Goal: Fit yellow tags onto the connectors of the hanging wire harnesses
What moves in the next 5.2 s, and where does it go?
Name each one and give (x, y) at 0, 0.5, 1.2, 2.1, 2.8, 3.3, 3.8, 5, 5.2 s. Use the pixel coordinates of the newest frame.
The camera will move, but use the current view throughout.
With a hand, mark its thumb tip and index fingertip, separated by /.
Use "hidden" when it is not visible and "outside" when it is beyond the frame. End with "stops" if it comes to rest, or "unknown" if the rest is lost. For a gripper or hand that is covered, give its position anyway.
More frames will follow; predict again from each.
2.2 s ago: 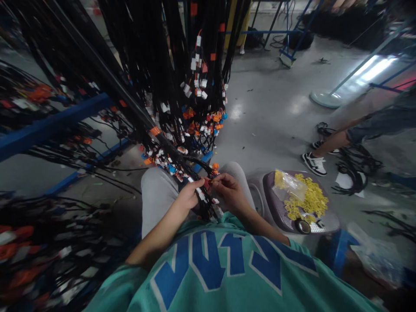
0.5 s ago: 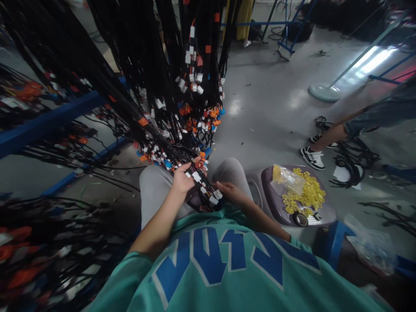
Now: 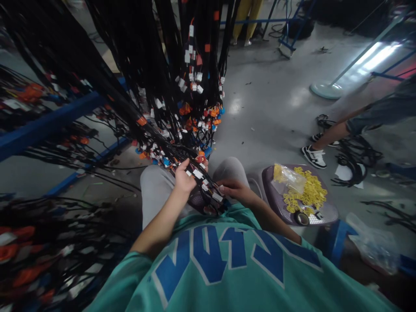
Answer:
black wire harness with orange, blue and white connectors: (203, 180) (205, 182) (207, 183) (207, 183) (216, 185) (226, 193) (222, 188) (225, 180) (225, 182)
left hand: (189, 159)/(200, 155) (195, 164)/(201, 165) (211, 179)/(210, 174) (210, 179)/(209, 176) (201, 178)/(201, 175) (215, 187)/(231, 171) (211, 186)/(224, 179) (214, 181)/(224, 169) (216, 183)/(224, 170)

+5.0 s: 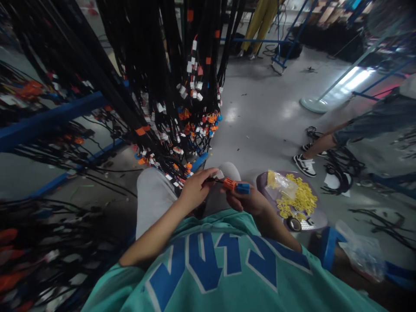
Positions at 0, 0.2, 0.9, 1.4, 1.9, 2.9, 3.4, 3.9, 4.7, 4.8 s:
black wire harness with orange, blue and white connectors: (222, 183) (222, 185) (222, 186) (222, 186) (216, 198) (214, 196) (214, 193) (215, 192) (214, 196) (214, 196)
left hand: (211, 184)/(221, 172) (213, 186)/(221, 174) (221, 189)/(220, 179) (222, 188)/(219, 180) (218, 198)/(217, 189) (216, 197)/(217, 188) (213, 192)/(215, 184) stops
right hand: (232, 192)/(224, 195) (233, 192)/(227, 195) (237, 190)/(233, 196) (228, 189)/(226, 192) (233, 185)/(222, 175) (233, 184)/(227, 180) (229, 187)/(227, 184) (227, 187)/(226, 186) stops

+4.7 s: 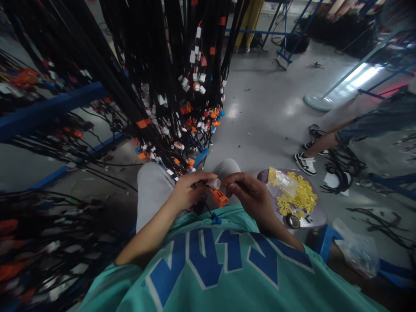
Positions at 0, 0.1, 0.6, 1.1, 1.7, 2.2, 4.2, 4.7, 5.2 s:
black wire harness with orange, blue and white connectors: (215, 192) (215, 192) (215, 192) (213, 191) (216, 196) (220, 194) (205, 175) (206, 174) (208, 180)
left hand: (213, 186)/(216, 179) (213, 186)/(216, 179) (212, 186)/(218, 179) (212, 189)/(218, 180) (213, 190)/(220, 183) (215, 191)/(221, 184) (210, 176)/(205, 171) (211, 176)/(205, 171) (215, 182)/(213, 177)
right hand: (229, 184)/(225, 185) (229, 184)/(226, 184) (224, 186)/(221, 190) (222, 186)/(220, 190) (221, 188)/(223, 182) (219, 188)/(221, 179) (274, 183)/(274, 185) (277, 183)/(276, 184) (269, 187)/(273, 189)

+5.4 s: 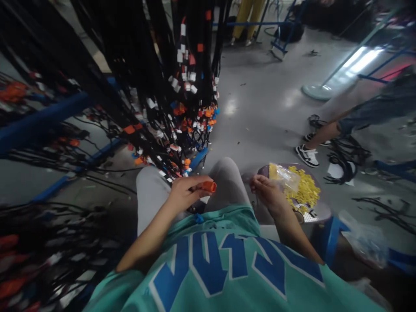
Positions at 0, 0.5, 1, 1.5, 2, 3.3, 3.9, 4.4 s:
black wire harness with orange, blue and white connectors: (205, 187) (204, 189) (205, 189) (202, 189) (203, 190) (191, 160) (200, 189) (203, 190)
small yellow tag: hidden (219, 185) (214, 188) (209, 189) (208, 190) hidden hidden hidden
left hand: (213, 190)/(211, 183) (208, 191)/(211, 183) (208, 192)/(211, 183) (208, 192)/(212, 184) (209, 193)/(212, 185) (197, 158)/(197, 156) (208, 199)/(207, 185) (210, 193)/(213, 183)
right hand: (253, 182)/(253, 182) (220, 187)/(217, 185) (214, 191)/(216, 189) (211, 190)/(213, 195) (209, 192)/(213, 195) (207, 192)/(202, 184) (210, 190)/(212, 183) (213, 188)/(217, 183)

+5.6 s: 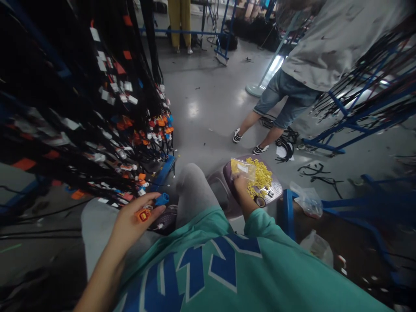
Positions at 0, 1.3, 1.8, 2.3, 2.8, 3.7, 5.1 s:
black wire harness with orange, blue and white connectors: (149, 209) (138, 220) (146, 217) (141, 217) (144, 217) (146, 219) (147, 226)
left hand: (164, 206)/(160, 197) (155, 218)/(155, 205) (158, 218)/(159, 205) (157, 214)/(156, 203) (159, 216)/(158, 204) (159, 218)/(161, 204) (162, 217)/(168, 202)
right hand: (236, 175)/(237, 175) (175, 201)/(174, 199) (167, 204)/(165, 200) (171, 197)/(173, 197) (171, 208)/(170, 202) (164, 219)/(169, 212) (158, 218)/(165, 216)

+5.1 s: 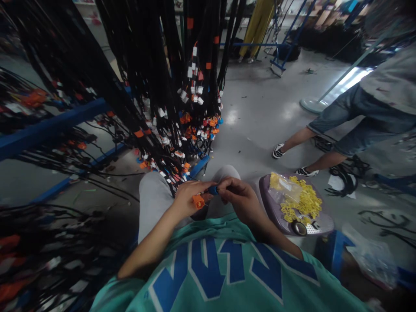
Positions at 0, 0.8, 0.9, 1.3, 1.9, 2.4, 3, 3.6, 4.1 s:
black wire harness with orange, blue and white connectors: (203, 197) (211, 204) (210, 205) (209, 206) (211, 208) (226, 218) (208, 216) (199, 203) (210, 192)
left hand: (215, 195)/(218, 185) (217, 201)/(220, 191) (218, 201)/(220, 191) (217, 200)/(219, 191) (219, 205)/(220, 196) (242, 221)/(241, 211) (239, 235)/(245, 227) (201, 231)/(204, 215) (210, 183)/(218, 188)
right hand: (219, 191)/(221, 193) (225, 199)/(223, 190) (226, 199)/(222, 189) (224, 198)/(222, 190) (225, 201)/(223, 194) (224, 183)/(219, 179) (187, 192)/(188, 192) (200, 180)/(200, 187) (203, 160)/(196, 165)

